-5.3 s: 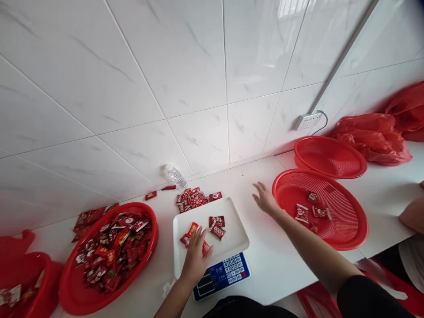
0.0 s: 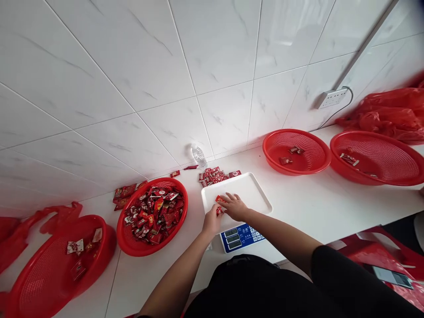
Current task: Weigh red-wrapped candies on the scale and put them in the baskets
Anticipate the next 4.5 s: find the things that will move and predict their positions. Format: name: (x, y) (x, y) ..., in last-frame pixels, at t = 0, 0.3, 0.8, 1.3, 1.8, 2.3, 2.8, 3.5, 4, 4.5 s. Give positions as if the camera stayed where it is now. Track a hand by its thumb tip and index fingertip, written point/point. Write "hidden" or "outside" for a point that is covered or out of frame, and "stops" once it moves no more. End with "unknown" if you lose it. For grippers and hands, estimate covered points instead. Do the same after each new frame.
orange-red candy pair: (219, 208) (218, 216) (236, 221) (293, 161) hidden hidden hidden hidden hidden hidden
pair of flat red packets: hidden hidden hidden hidden hidden hidden hidden (168, 213) (226, 205) (226, 205)
left hand: (222, 213)/(222, 208) (224, 217)/(222, 213) (245, 224)/(238, 217) (218, 228)/(217, 225) (181, 227)/(180, 219) (181, 229)/(168, 220) (172, 234)/(174, 227) (166, 217)/(167, 214) (204, 214)/(206, 206) (182, 217)/(174, 215)
right hand: (225, 212)/(217, 203) (231, 210)/(227, 209) (238, 218)/(239, 218) (298, 155)/(297, 154) (267, 200)/(262, 195) (245, 235)/(240, 227) (242, 231)/(238, 227) (243, 229)/(239, 225) (246, 227)/(243, 223) (243, 230)/(239, 226)

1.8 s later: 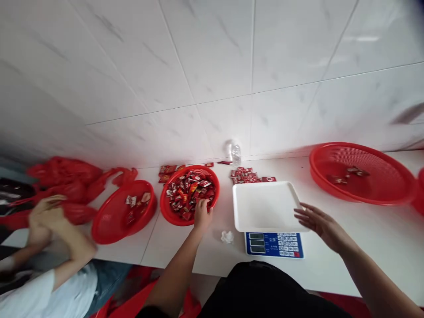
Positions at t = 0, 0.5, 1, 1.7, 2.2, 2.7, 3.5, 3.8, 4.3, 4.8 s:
pair of flat red packets: hidden hidden hidden (206, 191) (260, 201) stops
handful of small red candies: hidden hidden hidden hidden hidden hidden (200, 201) (193, 190) (247, 207) (252, 208)
left hand: (211, 208)/(210, 201) (209, 211)/(199, 199) (201, 212)/(203, 206) (202, 195)/(203, 193) (234, 204)/(237, 197) (211, 200)/(203, 196) (202, 207)/(202, 201) (196, 197)/(195, 191) (248, 213)/(249, 204) (250, 217)/(247, 204)
right hand: (308, 210)/(301, 203) (276, 235)/(270, 227) (273, 231)/(267, 226) (275, 229)/(269, 224) (278, 229)/(273, 224) (274, 230)/(269, 226) (275, 233)/(270, 228) (274, 232)/(269, 227) (279, 232)/(274, 227) (267, 230)/(259, 220)

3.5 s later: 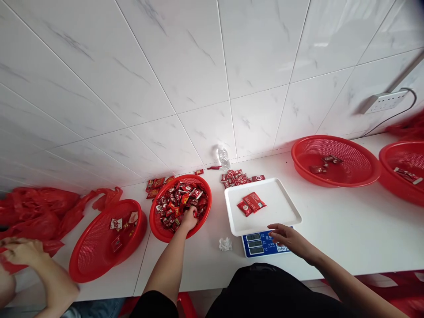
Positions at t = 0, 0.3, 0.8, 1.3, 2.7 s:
handful of small red candies: (194, 213) (186, 202) (244, 212) (250, 211) (252, 212)
left hand: (198, 219)/(197, 213) (189, 209)/(187, 202) (244, 217)/(244, 207) (246, 220)/(242, 208) unknown
right hand: (272, 233)/(267, 229) (271, 232)/(266, 228) (276, 231)/(271, 227) (264, 231)/(256, 222) (277, 237)/(271, 232)

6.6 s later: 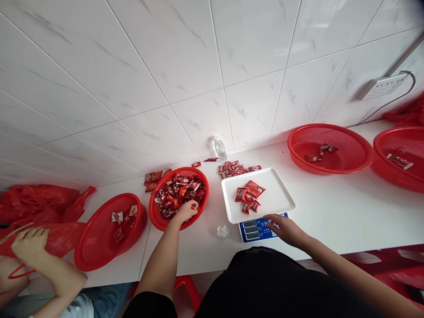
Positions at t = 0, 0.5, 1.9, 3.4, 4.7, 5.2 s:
small orange-red candy: hidden (203, 200) (268, 201) stops
small dark red candy: (194, 206) (195, 199) (250, 235) (262, 217) hidden (264, 207)
small gold-brown candy: hidden hidden (247, 225) hidden hidden (263, 243)
left hand: (198, 212)/(197, 208) (205, 201)/(203, 199) (254, 228)/(250, 221) (254, 222)/(254, 224) (254, 230)/(254, 229) (272, 245)/(262, 236)
right hand: (268, 223)/(262, 219) (266, 224)/(261, 220) (261, 232)/(258, 227) (267, 217)/(267, 223) (258, 203)/(250, 193) (267, 228)/(260, 227)

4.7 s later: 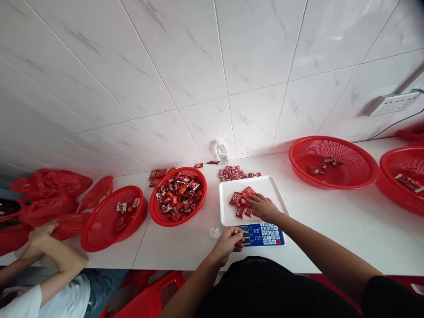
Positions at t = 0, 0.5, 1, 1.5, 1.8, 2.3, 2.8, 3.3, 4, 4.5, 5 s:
small gold-brown candy: hidden (250, 248) (248, 243) (223, 235) (206, 219) (209, 222) stops
small red-wrapped candy: hidden hidden hidden hidden hidden hidden hidden hidden hidden (181, 208) (196, 208)
left hand: (242, 234)/(243, 233) (257, 250)/(251, 241) (247, 246)/(248, 246) (217, 237)/(220, 239) (202, 222)/(204, 223) (207, 224)/(209, 221) (188, 206)/(185, 201) (187, 215)/(185, 203) (183, 212)/(185, 204) (182, 212)/(182, 205) (197, 207)/(201, 203)
right hand: (251, 209)/(245, 198) (255, 234)/(249, 231) (246, 243)/(251, 249) (227, 238)/(229, 247) (229, 240)/(230, 245) (233, 235)/(233, 238) (244, 221)/(245, 210) (239, 232)/(239, 228) (238, 228)/(236, 225) (243, 223)/(240, 220) (255, 215)/(255, 206)

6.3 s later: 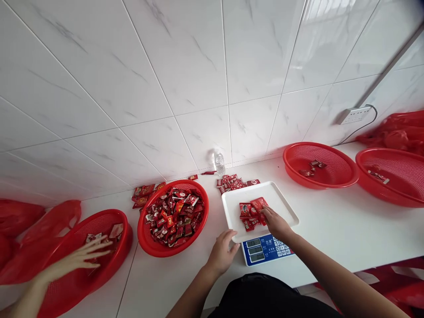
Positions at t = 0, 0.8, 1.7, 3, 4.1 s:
left hand: (238, 244)/(239, 233) (254, 268)/(252, 266) (259, 272)/(260, 271) (253, 265)/(252, 267) (246, 315)/(250, 308)
right hand: (263, 216)/(259, 212) (253, 275)/(242, 257) (253, 260)/(262, 278) (252, 258)/(256, 263) (278, 297)/(276, 300)

